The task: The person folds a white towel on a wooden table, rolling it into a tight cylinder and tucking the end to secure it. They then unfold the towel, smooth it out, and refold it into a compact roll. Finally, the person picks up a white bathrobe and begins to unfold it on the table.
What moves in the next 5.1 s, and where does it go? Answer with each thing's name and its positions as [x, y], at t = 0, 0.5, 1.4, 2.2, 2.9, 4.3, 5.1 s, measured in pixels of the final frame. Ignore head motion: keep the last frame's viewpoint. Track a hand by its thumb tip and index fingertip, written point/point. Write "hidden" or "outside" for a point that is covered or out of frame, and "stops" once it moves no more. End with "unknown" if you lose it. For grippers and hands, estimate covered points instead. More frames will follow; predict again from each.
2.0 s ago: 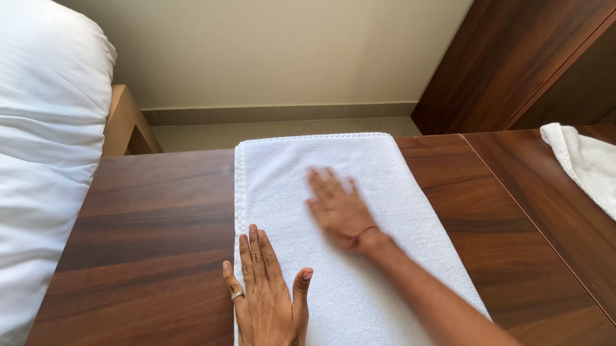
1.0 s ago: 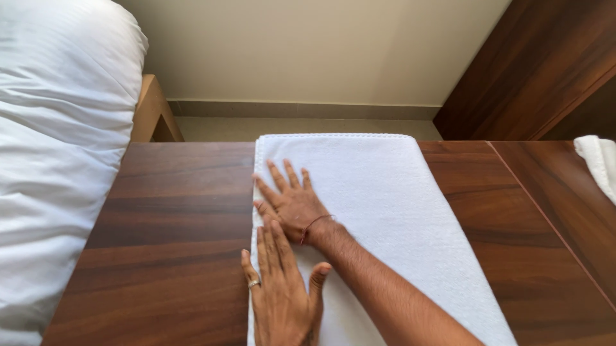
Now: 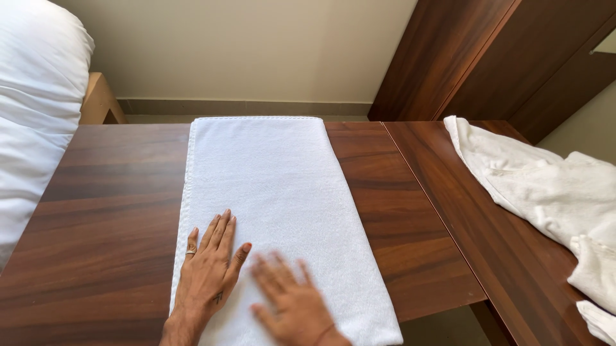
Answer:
white towel with ribbed border: [272, 216] [272, 216] [272, 216] [268, 201] [271, 203] [268, 208] [265, 202]
left hand: [248, 249]/[231, 218] [250, 275]/[214, 241] [257, 306]/[248, 264] [195, 321]/[207, 293] [192, 278]/[190, 288] [187, 261]/[185, 284] [219, 254]/[208, 249]
right hand: [253, 305]/[252, 264] [328, 269]/[342, 238] [320, 278]/[323, 242] [377, 267]/[358, 256] [368, 236]/[364, 243] [357, 225]/[368, 247] [335, 228]/[347, 222]

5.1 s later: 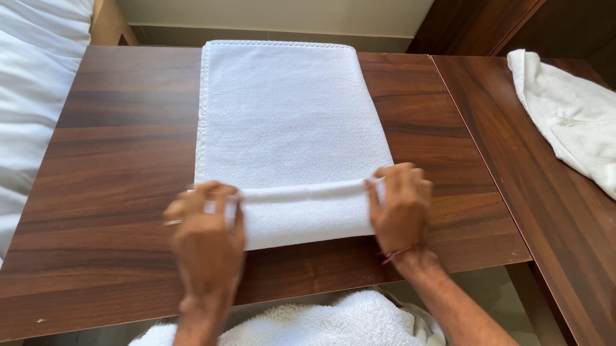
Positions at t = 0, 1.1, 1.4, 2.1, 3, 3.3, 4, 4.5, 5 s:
white towel with ribbed border: [287, 149] [293, 153] [294, 150] [295, 156] [294, 156] [297, 154] [294, 151] [294, 149] [301, 151]
left hand: [240, 200]/[229, 193] [224, 263]/[237, 208] [219, 244]/[219, 215] [200, 204]/[205, 217] [218, 207]/[187, 207] [246, 209]/[238, 200] [276, 256]/[255, 188] [238, 251]/[268, 193] [217, 240]/[258, 194]
right hand: [366, 181]/[379, 176] [374, 234]/[355, 197] [388, 228]/[371, 191] [404, 189]/[402, 188] [395, 178]/[418, 173] [321, 213]/[326, 197] [339, 247]/[362, 176] [355, 237]/[357, 176] [380, 224]/[356, 180]

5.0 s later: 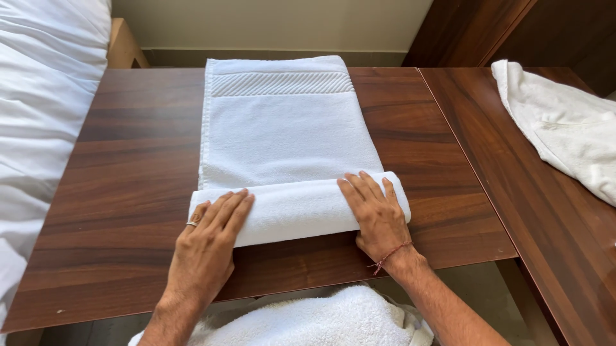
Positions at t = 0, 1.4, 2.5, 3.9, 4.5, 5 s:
white towel with ribbed border: [291, 156] [289, 170] [285, 168] [283, 169] [284, 169] [278, 174]
left hand: [216, 238]/[252, 195] [239, 188]/[240, 192] [197, 209]/[215, 185] [190, 196]/[195, 221] [197, 198]/[193, 196] [191, 204]/[185, 224]
right hand: [366, 222]/[342, 181] [367, 244]/[343, 188] [368, 235]/[339, 187] [376, 173]/[375, 186] [384, 171]/[377, 192] [373, 167]/[374, 197]

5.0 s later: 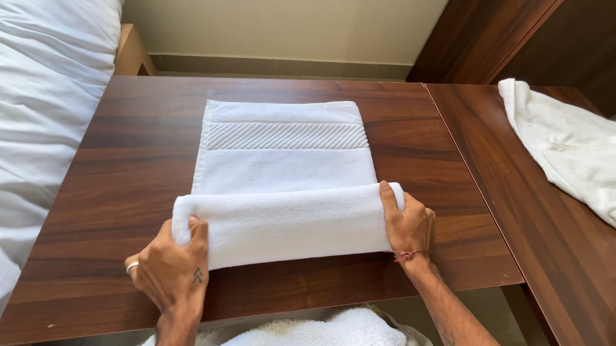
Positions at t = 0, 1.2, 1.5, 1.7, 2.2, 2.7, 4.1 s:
white towel with ribbed border: [287, 188] [290, 188] [291, 189] [290, 191] [289, 192] [285, 215] [290, 188]
left hand: [198, 217]/[191, 237] [271, 261]/[291, 202] [260, 240]/[285, 201] [211, 245]/[267, 200] [210, 263]/[233, 201] [216, 297]/[214, 234] [212, 177]/[209, 217]
right hand: [385, 185]/[384, 214] [326, 249]/[300, 204] [336, 249]/[308, 202] [363, 241]/[344, 187] [364, 244]/[349, 193] [377, 257]/[364, 220] [367, 164]/[374, 195]

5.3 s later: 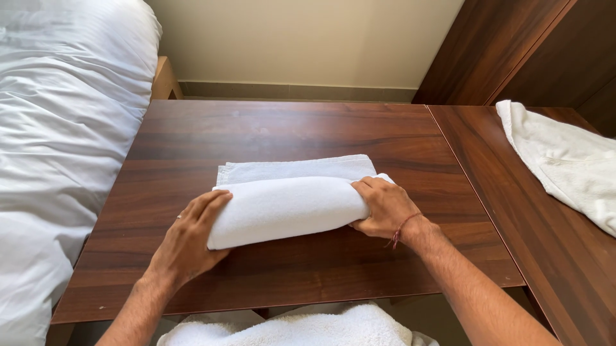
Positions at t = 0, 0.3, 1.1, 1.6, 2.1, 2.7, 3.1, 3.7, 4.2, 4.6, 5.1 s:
white towel with ribbed border: [296, 202] [295, 202] [306, 209] [298, 203] [295, 196] [300, 193] [299, 214] [300, 200] [320, 175] [325, 172] [329, 187]
left hand: [240, 253]/[229, 196] [232, 237]/[224, 194] [227, 185]/[222, 216] [229, 178]/[217, 219] [247, 208]/[219, 175] [228, 216]/[236, 169] [231, 227]/[240, 176] [242, 204]/[263, 170] [275, 202]/[252, 159] [330, 231]/[318, 190] [321, 262]/[290, 206]
right hand: [353, 223]/[351, 189] [352, 226]/[352, 201] [344, 188]/[360, 206] [315, 224]/[339, 172] [330, 219]/[326, 180] [339, 218]/[330, 165] [359, 233]/[333, 182] [330, 223]/[329, 170] [318, 211]/[350, 169] [335, 186]/[363, 176] [377, 181]/[382, 186]

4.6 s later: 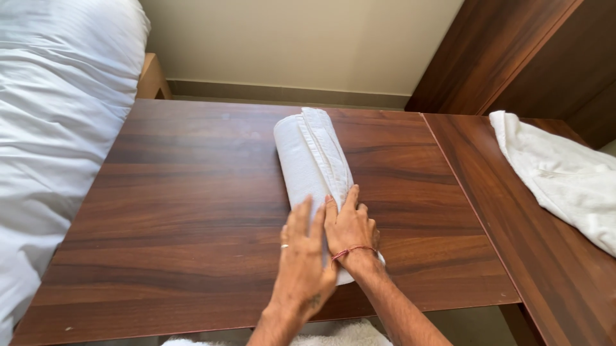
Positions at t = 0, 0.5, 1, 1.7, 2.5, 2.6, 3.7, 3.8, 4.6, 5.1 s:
white towel with ribbed border: [320, 185] [324, 200] [321, 210] [304, 203] [318, 201] [315, 203] [305, 209] [308, 209] [299, 203] [297, 204]
left hand: [325, 247]/[313, 204] [315, 280]/[284, 221] [255, 267]/[275, 240] [240, 252]/[223, 221] [177, 215]/[180, 190] [218, 214]/[237, 181] [125, 232]/[112, 236] [132, 225]/[114, 220] [169, 145]/[159, 137] [160, 140]/[166, 128]
right hand: [331, 198]/[359, 188] [373, 193]/[378, 197] [407, 217]/[409, 210] [375, 185]/[391, 171] [423, 183]/[434, 168] [389, 184]/[398, 169] [298, 224]/[311, 192] [299, 225]/[309, 192] [419, 164]/[431, 159] [431, 156]/[443, 158]

